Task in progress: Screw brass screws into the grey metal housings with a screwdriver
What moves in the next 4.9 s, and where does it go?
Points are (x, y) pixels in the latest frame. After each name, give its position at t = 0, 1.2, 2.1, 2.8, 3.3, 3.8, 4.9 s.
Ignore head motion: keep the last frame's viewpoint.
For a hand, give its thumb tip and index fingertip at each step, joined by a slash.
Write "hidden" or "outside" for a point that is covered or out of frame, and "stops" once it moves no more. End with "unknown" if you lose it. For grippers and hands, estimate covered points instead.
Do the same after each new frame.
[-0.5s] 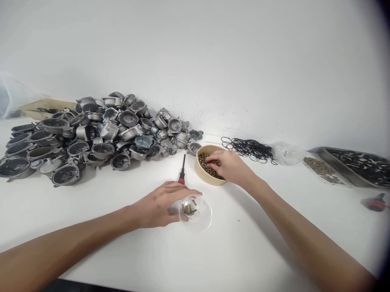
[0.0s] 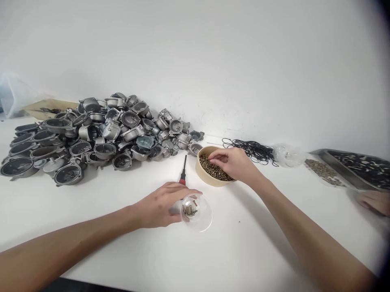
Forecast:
right hand: (212, 161)/(209, 161) (217, 157)/(215, 162) (213, 164)/(208, 165) (211, 163)/(210, 165) (216, 160)/(210, 154) (243, 154)/(238, 156) (215, 180)/(206, 176)

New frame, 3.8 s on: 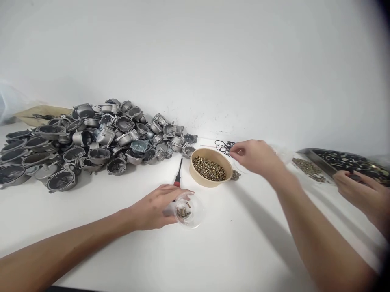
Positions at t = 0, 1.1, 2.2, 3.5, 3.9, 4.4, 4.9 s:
brass screw: hidden hidden hidden hidden hidden (205, 171) (213, 195)
right hand: (233, 155)/(229, 157) (205, 180)/(197, 177) (206, 164)/(203, 167) (208, 167)/(206, 171) (208, 165)/(207, 166) (205, 166)/(208, 175) (217, 179)/(219, 186)

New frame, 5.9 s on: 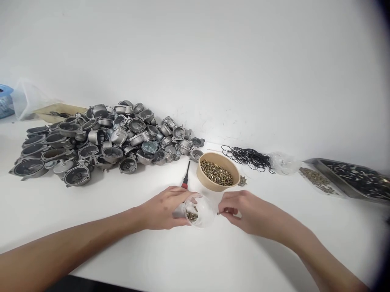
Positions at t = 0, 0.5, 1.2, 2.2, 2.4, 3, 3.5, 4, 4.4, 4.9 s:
brass screw: hidden hidden hidden hidden hidden (211, 164) (211, 178) (209, 188) (211, 189) hidden
left hand: (191, 222)/(199, 196) (191, 223)/(199, 195) (192, 223)/(200, 196) (192, 221)/(200, 196) (192, 222)/(199, 196) (192, 222)/(200, 196) (192, 220)/(200, 196) (192, 221)/(201, 198) (194, 221)/(204, 204) (193, 221)/(204, 203)
right hand: (225, 209)/(226, 219) (219, 160)/(214, 164) (215, 168)/(208, 168) (213, 167)/(208, 168) (212, 168)/(208, 169) (212, 165)/(210, 165) (211, 175)/(209, 173) (208, 189)/(205, 187) (212, 192)/(211, 188) (209, 170)/(211, 174)

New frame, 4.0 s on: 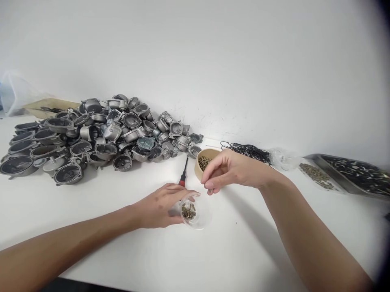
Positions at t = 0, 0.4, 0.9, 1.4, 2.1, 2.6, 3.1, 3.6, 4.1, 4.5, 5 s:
clear plastic cup: (194, 211) (195, 217) (195, 216) (195, 215) (190, 200) (191, 197) stops
grey metal housing with white float: hidden hidden hidden hidden outside outside (5, 200) (102, 227) (170, 226) (171, 223) (171, 223)
brass screw: hidden hidden hidden hidden hidden hidden hidden (230, 182) (214, 201) stops
left hand: (189, 220)/(198, 196) (190, 220)/(201, 202) (189, 220)/(201, 201) (189, 220)/(200, 201) (186, 212)/(193, 177) (103, 170)/(91, 136) (35, 208)/(4, 181) (102, 236)/(115, 217) (176, 251)/(187, 227) (137, 166)/(149, 154) (125, 160)/(129, 149)
right hand: (205, 187)/(202, 185) (209, 191)/(208, 186) (206, 167)/(208, 171) (210, 165)/(205, 163) (218, 166)/(211, 167) (224, 167)/(212, 168) (227, 157)/(221, 156) (231, 181)/(237, 179) (220, 207)/(219, 204) (218, 197)/(216, 200) (227, 189)/(218, 194)

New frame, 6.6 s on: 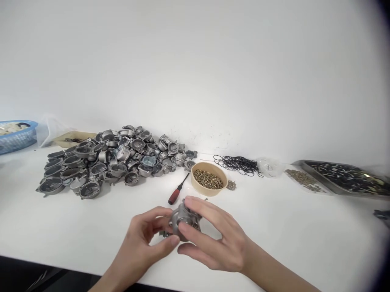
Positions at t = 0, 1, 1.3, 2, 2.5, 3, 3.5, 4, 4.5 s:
grey metal housing with white float: (171, 230) (170, 228) (174, 232) (176, 236) (176, 238) (176, 240) (175, 238) (173, 241) (176, 239)
grey metal housing cover: (185, 219) (174, 223) stops
brass screw: (209, 207) (209, 207) (209, 207) (208, 206) (189, 220) (187, 222) hidden hidden hidden
left hand: (182, 239)/(178, 220) (175, 241)/(166, 202) (169, 239)/(167, 206) (169, 239)/(177, 218) (174, 241)/(177, 219) (173, 242)/(178, 219) (176, 238)/(177, 218) (174, 239)/(173, 215) (173, 241)/(174, 217)
right hand: (184, 245)/(183, 226) (166, 243)/(160, 208) (212, 188)/(204, 186) (212, 204)/(210, 212) (198, 217)/(192, 220) (197, 221)/(189, 223) (206, 199)/(205, 205) (211, 201)/(212, 210) (207, 202)/(206, 206)

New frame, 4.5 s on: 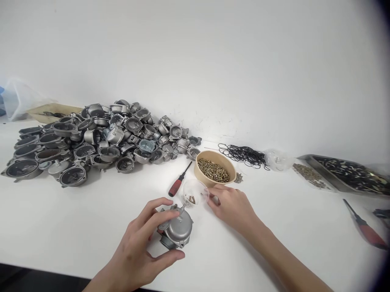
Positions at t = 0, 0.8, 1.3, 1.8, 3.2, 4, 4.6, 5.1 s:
brass screw: (208, 195) (214, 208) (210, 216) (200, 218) (182, 237) (199, 219) (187, 234) (182, 240)
left hand: (174, 243)/(176, 216) (173, 242)/(178, 221) (172, 236)/(174, 215) (175, 237)/(171, 209) (179, 237)/(172, 208) (178, 237)/(169, 208) (178, 236)/(169, 208) (166, 227)/(171, 201)
right hand: (211, 195)/(208, 198) (219, 195)/(225, 208) (217, 215)/(218, 222) (210, 218)/(206, 226) (202, 249)/(186, 243) (212, 219)/(200, 222) (192, 232)/(189, 237) (215, 194)/(207, 198)

